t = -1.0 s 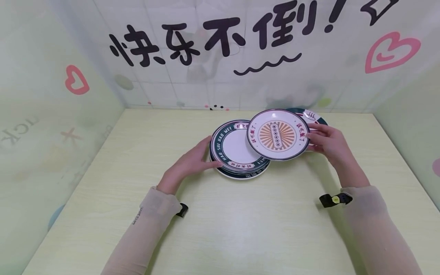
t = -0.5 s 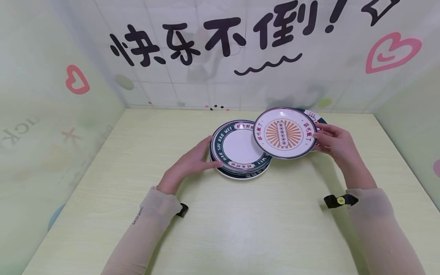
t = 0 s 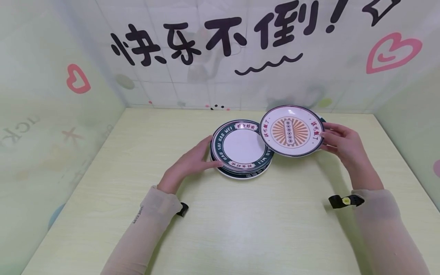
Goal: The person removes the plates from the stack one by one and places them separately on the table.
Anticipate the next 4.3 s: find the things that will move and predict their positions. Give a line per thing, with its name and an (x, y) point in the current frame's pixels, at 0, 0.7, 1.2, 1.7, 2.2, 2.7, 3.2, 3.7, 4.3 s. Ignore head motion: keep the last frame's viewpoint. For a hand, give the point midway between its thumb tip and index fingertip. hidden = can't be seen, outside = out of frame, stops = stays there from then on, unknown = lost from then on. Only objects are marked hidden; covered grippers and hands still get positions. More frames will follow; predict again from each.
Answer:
white plate with orange sunburst: (291, 131) (301, 128) (310, 127) (320, 126) (332, 125) (342, 123) (352, 124) (362, 125) (364, 130)
right hand: (314, 128) (324, 128) (332, 129) (340, 130) (350, 131) (358, 135) unknown

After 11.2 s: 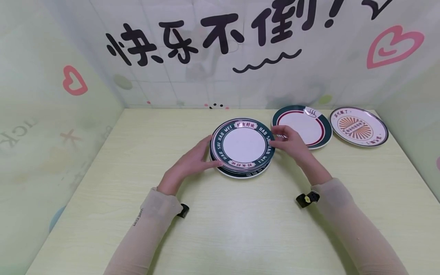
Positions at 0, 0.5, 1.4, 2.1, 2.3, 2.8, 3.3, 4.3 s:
plate with lettered green rim: (243, 144) (243, 144) (243, 144) (245, 144) (245, 144) (248, 144) (255, 145) (267, 142)
right hand: (264, 135) (263, 136) (263, 137) (263, 137) (264, 136) (265, 136) (273, 134) (286, 131)

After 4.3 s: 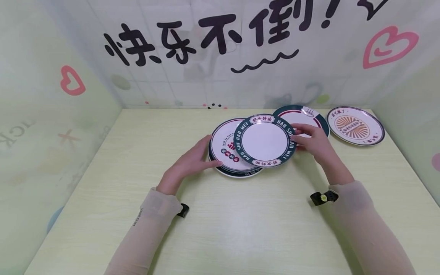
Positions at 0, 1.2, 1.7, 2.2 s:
plate with lettered green rim: (265, 141) (303, 139) (320, 141) (336, 143)
right hand: (284, 131) (325, 132) (341, 136) (358, 142)

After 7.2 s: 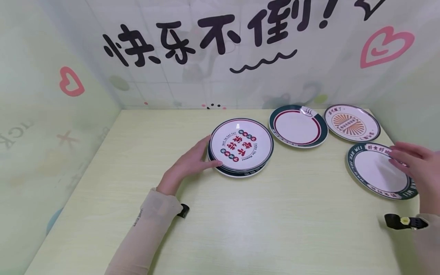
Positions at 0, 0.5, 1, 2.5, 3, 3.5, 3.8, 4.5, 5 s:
right hand: (386, 144) (358, 134) (331, 128) (276, 132) (268, 135) (266, 136) stops

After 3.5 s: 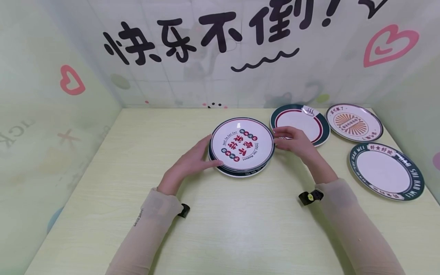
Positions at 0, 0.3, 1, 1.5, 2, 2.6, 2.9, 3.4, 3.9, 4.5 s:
white plate with red characters and dots: (243, 144) (243, 144) (242, 143) (243, 144) (245, 144) (252, 143) (259, 144) (269, 145) (279, 148) (289, 151)
right hand: (267, 135) (266, 135) (264, 135) (264, 137) (266, 136) (276, 135) (281, 136) (292, 137) (302, 139) (312, 142)

